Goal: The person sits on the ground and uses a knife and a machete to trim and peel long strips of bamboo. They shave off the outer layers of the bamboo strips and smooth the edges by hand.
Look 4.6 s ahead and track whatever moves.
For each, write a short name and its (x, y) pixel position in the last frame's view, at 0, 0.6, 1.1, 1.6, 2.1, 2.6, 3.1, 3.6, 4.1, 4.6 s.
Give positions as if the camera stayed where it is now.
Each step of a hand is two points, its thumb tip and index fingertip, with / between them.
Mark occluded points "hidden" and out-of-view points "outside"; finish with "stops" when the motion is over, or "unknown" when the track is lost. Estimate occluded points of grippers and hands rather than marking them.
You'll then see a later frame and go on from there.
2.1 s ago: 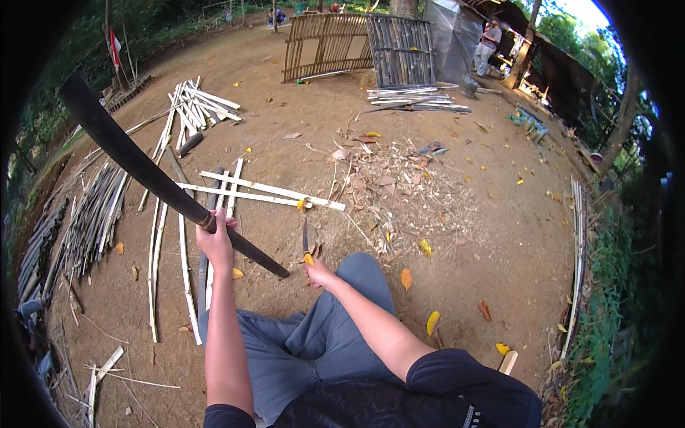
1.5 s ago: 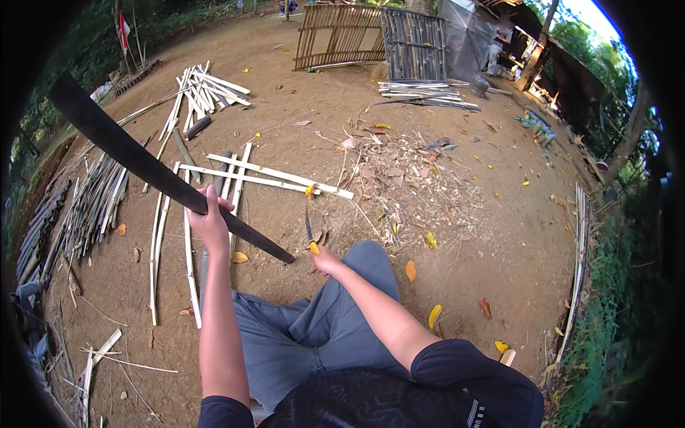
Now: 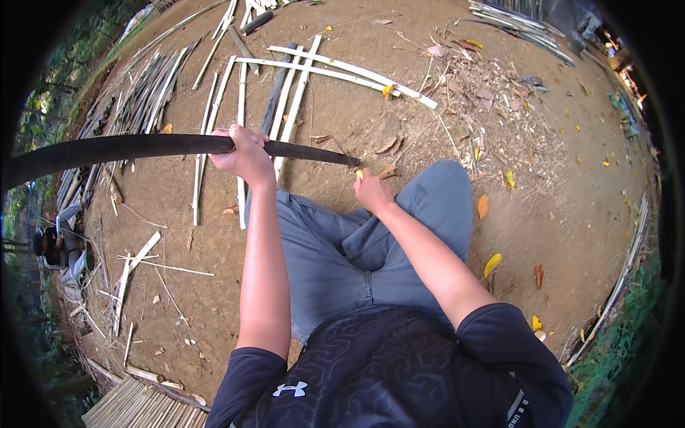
long dark bamboo strip: (203, 144) (196, 148) (197, 148) (194, 156) (200, 150) (197, 152) (194, 158) (194, 151) (197, 135) (205, 132)
left hand: (238, 124)/(231, 137) (227, 129)/(224, 141) (223, 127)/(217, 144) (215, 131)/(217, 148) (221, 126)/(222, 141) (220, 132)/(220, 145) (219, 138)/(216, 148) (226, 131)/(222, 144) (235, 119)/(230, 128) (237, 113)/(230, 125)

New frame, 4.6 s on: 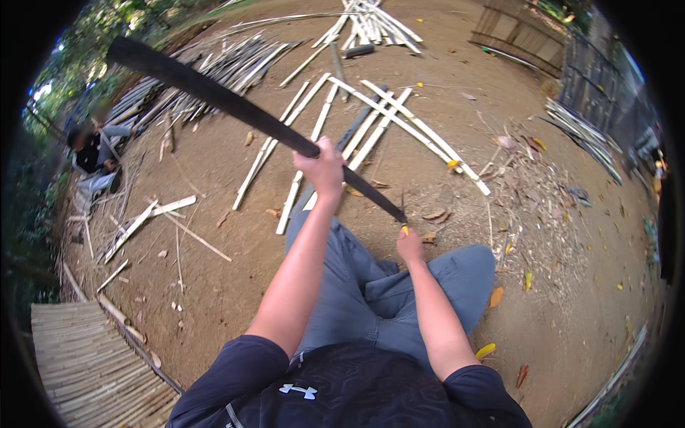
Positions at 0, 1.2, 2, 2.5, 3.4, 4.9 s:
knife with yellow handle: (405, 219) (403, 230) (402, 226) (398, 217) (390, 212) (399, 223)

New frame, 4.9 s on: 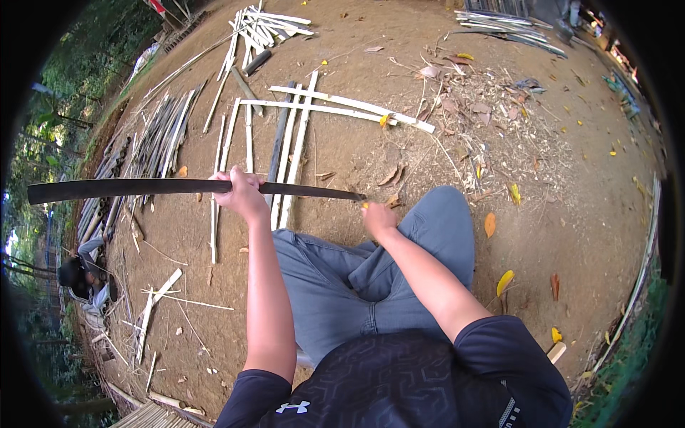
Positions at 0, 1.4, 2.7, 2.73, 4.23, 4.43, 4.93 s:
knife with yellow handle: (362, 201) (342, 200) (357, 198) (359, 198) (376, 200) (338, 196) (338, 199)
left hand: (237, 166)/(227, 179) (238, 172)/(230, 186) (243, 172)/(237, 185) (243, 172)/(237, 185) (248, 167)/(240, 178) stops
right hand: (366, 211)/(369, 212) (347, 212)/(354, 215) (359, 207)/(366, 210) (359, 207)/(366, 209) (372, 209)/(377, 211) (349, 208)/(355, 206) (347, 210)/(355, 209)

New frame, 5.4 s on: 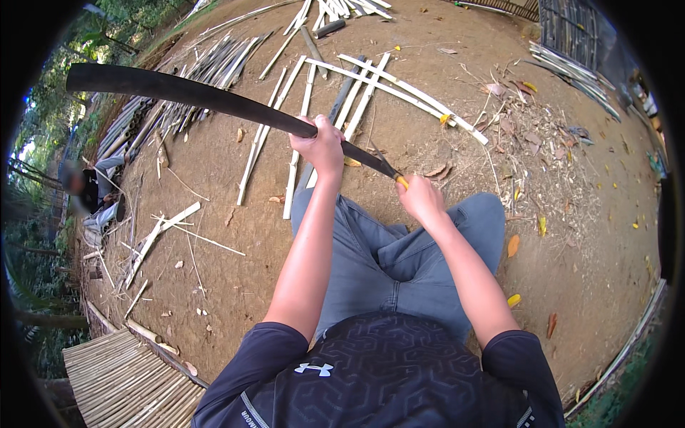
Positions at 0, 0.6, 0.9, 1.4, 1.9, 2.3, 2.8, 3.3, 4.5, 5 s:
long dark bamboo strip: (285, 123) (283, 128) (285, 128) (291, 124) (286, 119) (287, 120) (280, 123) (269, 131) (276, 131) (277, 128)
left hand: (320, 116)/(312, 127) (318, 118)/(309, 130) (321, 118)/(308, 127) (326, 116)/(313, 123) (324, 114)/(311, 118) (325, 115)/(312, 121) (316, 116)/(304, 122) (304, 119)/(293, 126) (311, 121)/(302, 131) (311, 121)/(301, 130)

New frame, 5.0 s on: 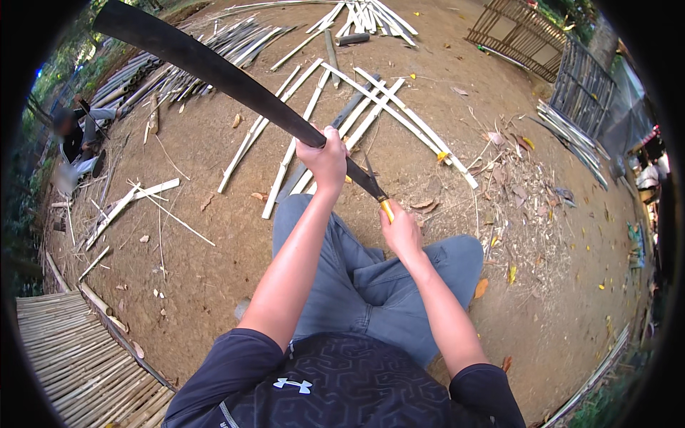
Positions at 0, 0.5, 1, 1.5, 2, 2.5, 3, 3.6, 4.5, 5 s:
long dark bamboo strip: (293, 123) (291, 122) (300, 120) (283, 126) (293, 121) (297, 120) (293, 121) (299, 119) (309, 118) (315, 138)
knife with yellow handle: (379, 193) (393, 207) (401, 215) (381, 202) (390, 203) (400, 219) (393, 207) (389, 200) (392, 193) (382, 195)
left hand: (330, 126)/(318, 133) (326, 124)/(316, 133) (335, 121)/(325, 131) (321, 123)/(313, 132) (326, 123)/(319, 134) (332, 119)/(324, 128) (335, 118)/(324, 126) (332, 120)/(325, 129) (345, 122)/(332, 124) (354, 142)/(341, 143)
right hand: (385, 214)/(390, 210) (394, 222)/(400, 221) (400, 223)/(405, 223) (384, 221)/(390, 222) (386, 218)/(391, 218) (396, 223)/(401, 224) (395, 217)/(399, 216) (389, 214)/(392, 211) (397, 209)/(401, 212) (387, 219)/(390, 218)

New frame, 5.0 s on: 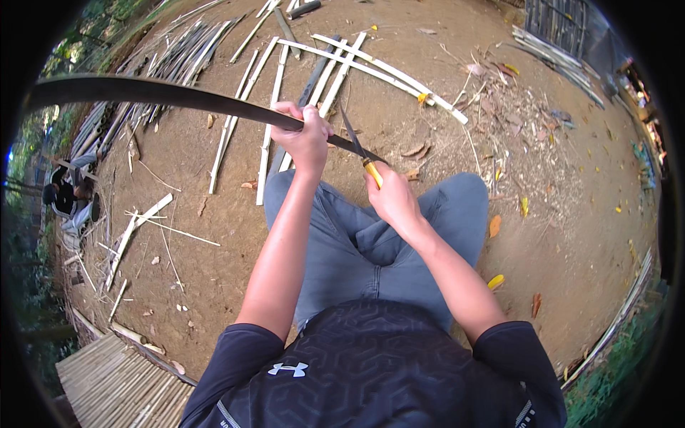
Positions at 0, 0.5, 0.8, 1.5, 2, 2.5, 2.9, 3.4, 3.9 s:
long dark bamboo strip: (268, 116) (234, 120) (233, 125) (219, 139) (218, 136) stops
knife with yellow handle: (361, 152) (355, 159) (349, 152) (373, 166) (381, 165) (389, 170) (376, 162) (343, 157) (357, 155)
left hand: (309, 106)/(295, 111) (273, 105)/(259, 115) (269, 111)/(258, 119) (249, 122)/(240, 128) (249, 120)/(238, 125) (252, 115)/(241, 121) (250, 120)/(240, 129) (252, 113)/(248, 125) (250, 117)/(246, 129)
right hand: (372, 175)/(377, 173) (364, 176)/(368, 175) (361, 169)/(365, 169) (375, 179)/(378, 176) (385, 181)/(384, 180) (391, 184)/(388, 185) (379, 178)/(381, 179) (347, 173)/(354, 170) (361, 170)/(361, 169)

